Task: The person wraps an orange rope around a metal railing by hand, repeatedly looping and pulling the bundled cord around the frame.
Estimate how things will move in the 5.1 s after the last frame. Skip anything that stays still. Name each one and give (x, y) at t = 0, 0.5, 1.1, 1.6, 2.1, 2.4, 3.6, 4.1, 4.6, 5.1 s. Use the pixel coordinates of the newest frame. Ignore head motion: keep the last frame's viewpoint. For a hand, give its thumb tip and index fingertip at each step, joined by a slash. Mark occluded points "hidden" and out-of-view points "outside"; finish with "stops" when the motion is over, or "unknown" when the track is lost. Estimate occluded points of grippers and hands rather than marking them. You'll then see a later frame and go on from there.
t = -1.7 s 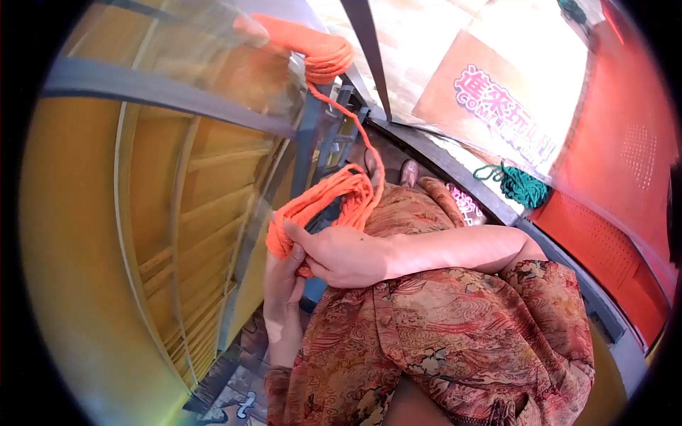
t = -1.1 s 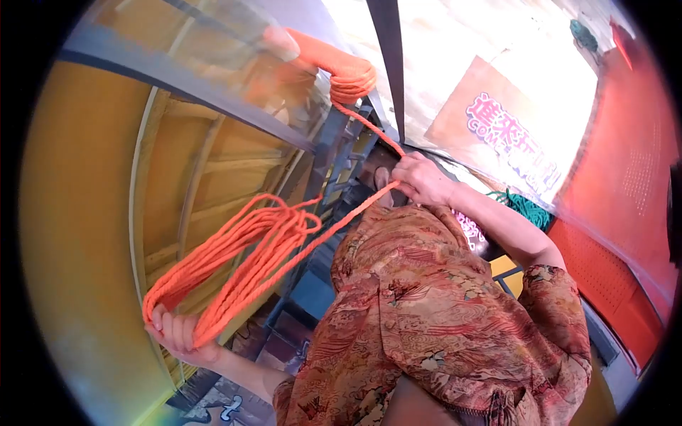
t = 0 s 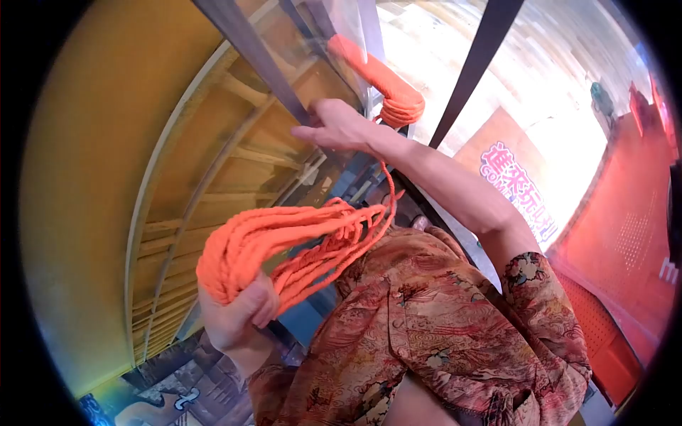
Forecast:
bundled orange rope: (279, 247) (176, 176) (354, 159) (360, 142) (365, 126) (370, 126) (374, 234) (304, 204) (277, 184) (337, 139)
clear plastic curtain with grey edging: (293, 59) (275, 65) (203, 91) (169, 180) (169, 180) (169, 180) (183, 220) (163, 226) (166, 245) (208, 239)
left hand: (246, 278)/(260, 269) (172, 148)/(158, 125) (366, 149)/(364, 151) (358, 123)/(364, 126) (349, 107)/(360, 106) (358, 109)/(374, 106) (283, 198)/(289, 200) (266, 191)/(272, 189) (283, 205)/(297, 184) (298, 235)/(293, 235)
right hand: (298, 136)/(315, 122) (269, 80)/(278, 89) (243, 141)/(262, 143) (382, 90)/(379, 99) (364, 136)/(370, 112) (368, 134)/(367, 127) (366, 249)/(373, 249) (248, 188)/(252, 188) (227, 128)/(233, 147) (289, 48)/(276, 73)

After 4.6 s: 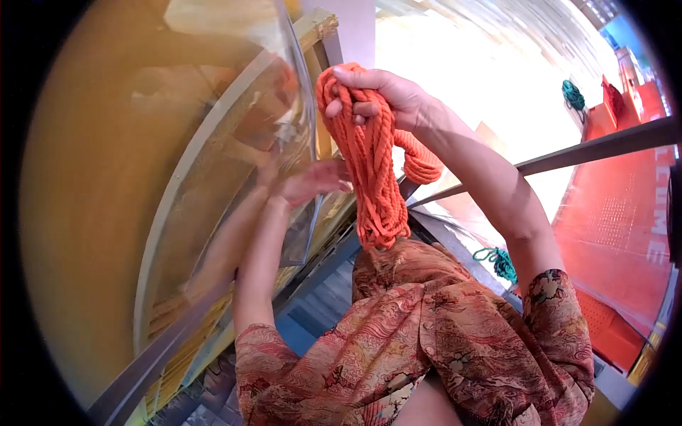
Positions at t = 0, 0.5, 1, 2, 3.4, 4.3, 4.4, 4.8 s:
bundled orange rope: (365, 154) (410, 136) (358, 166) (386, 192) (407, 130) (569, 126) (566, 143) (472, 156)
clear plastic curtain with grey edging: (197, 170) (213, 181) (188, 205) (213, 165) (333, 105) stops
left hand: (339, 176)/(355, 161) (303, 208)/(297, 206) (344, 175)/(350, 165) (308, 173)/(308, 181) (411, 140)/(416, 135) (404, 136)/(405, 141) (409, 139)/(411, 143) (479, 180)/(474, 138)
right hand: (340, 69)/(332, 92) (442, 38)/(422, 52) (347, 91)/(336, 106) (375, 184)/(378, 189) (396, 131)/(391, 138) (579, 101)/(574, 97) (575, 117)/(572, 123) (511, 117)/(472, 108)

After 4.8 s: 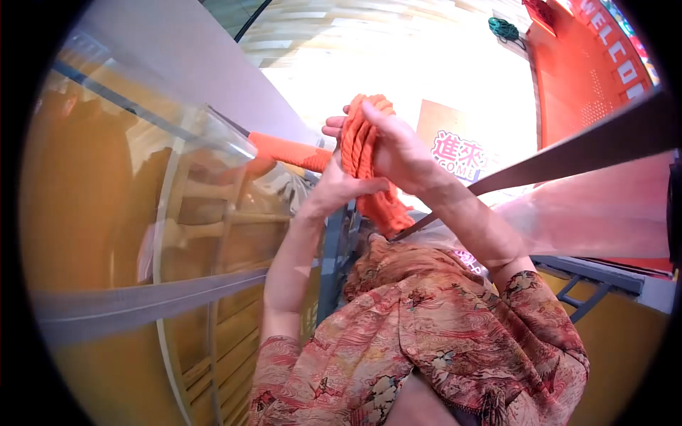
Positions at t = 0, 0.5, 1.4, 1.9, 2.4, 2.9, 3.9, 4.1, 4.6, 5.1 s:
bundled orange rope: (364, 158) (364, 215) (321, 226) (329, 209) (491, 59) (432, 137) (419, 173) (429, 164) (407, 159) (397, 158)
left hand: (385, 177)/(370, 134) (344, 254)/(354, 238) (301, 185)/(297, 176) (309, 184)/(301, 162) (306, 216)/(303, 205) (354, 206)/(347, 177) (418, 251)/(409, 255) (392, 278)/(400, 283) (311, 211)/(299, 220) (321, 190)/(324, 193)
right hand: (372, 100)/(342, 111) (316, 170)/(320, 182) (313, 174)/(304, 180) (324, 147)/(326, 152) (462, 45)/(466, 46) (438, 123)/(435, 118) (390, 168)/(390, 168) (416, 175)/(411, 171) (401, 154)/(404, 155) (379, 153)/(382, 158)

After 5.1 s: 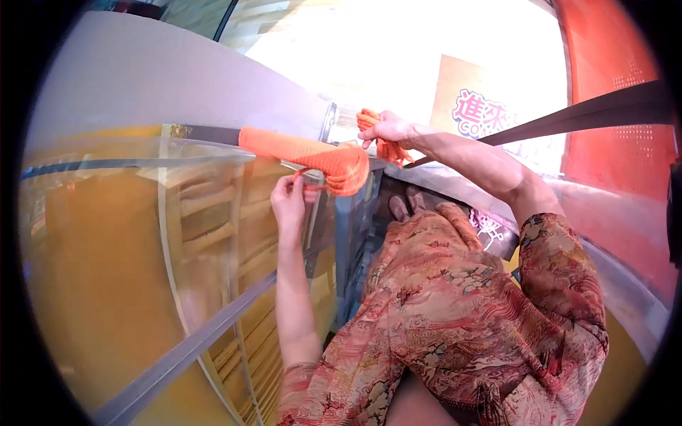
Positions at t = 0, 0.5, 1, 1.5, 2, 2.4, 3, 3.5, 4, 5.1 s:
bundled orange rope: (382, 138) (352, 128) (427, 48) (472, 50) (351, 311) (182, 325) (304, 179) (318, 193) (320, 144) (629, 171)
left hand: (305, 179)/(309, 182) (302, 154)/(307, 147) (358, 163)/(355, 154) (316, 195)/(311, 202) (294, 191)/(293, 180) (220, 300)/(190, 287) (285, 175)/(304, 183) (305, 171)/(314, 175) (305, 142)/(318, 136) (429, 163)/(419, 121)
right hand: (361, 135)/(366, 138) (337, 132)/(331, 125) (431, 39)/(424, 46) (465, 33)/(461, 39) (393, 396)/(363, 378) (204, 371)/(193, 347) (289, 204)/(293, 192) (319, 95)/(320, 106) (329, 151)/(332, 149) unknown

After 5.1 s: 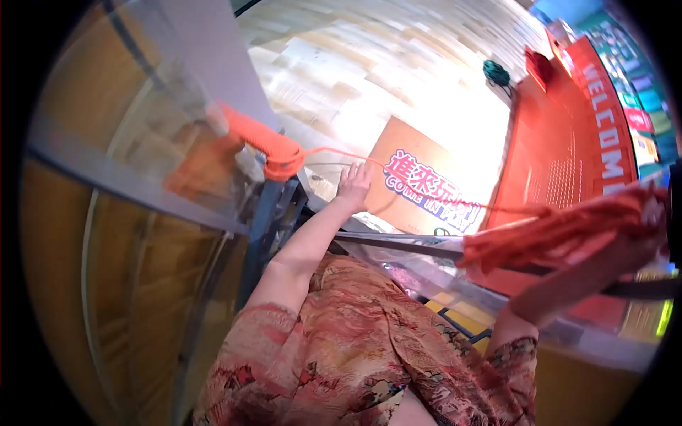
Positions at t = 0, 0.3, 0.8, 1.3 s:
bundled orange rope: (565, 232) (585, 262) (577, 249) (553, 178)
left hand: (365, 208)/(370, 166) (350, 204)/(338, 186) (264, 193)/(277, 193) (233, 232)/(230, 232)

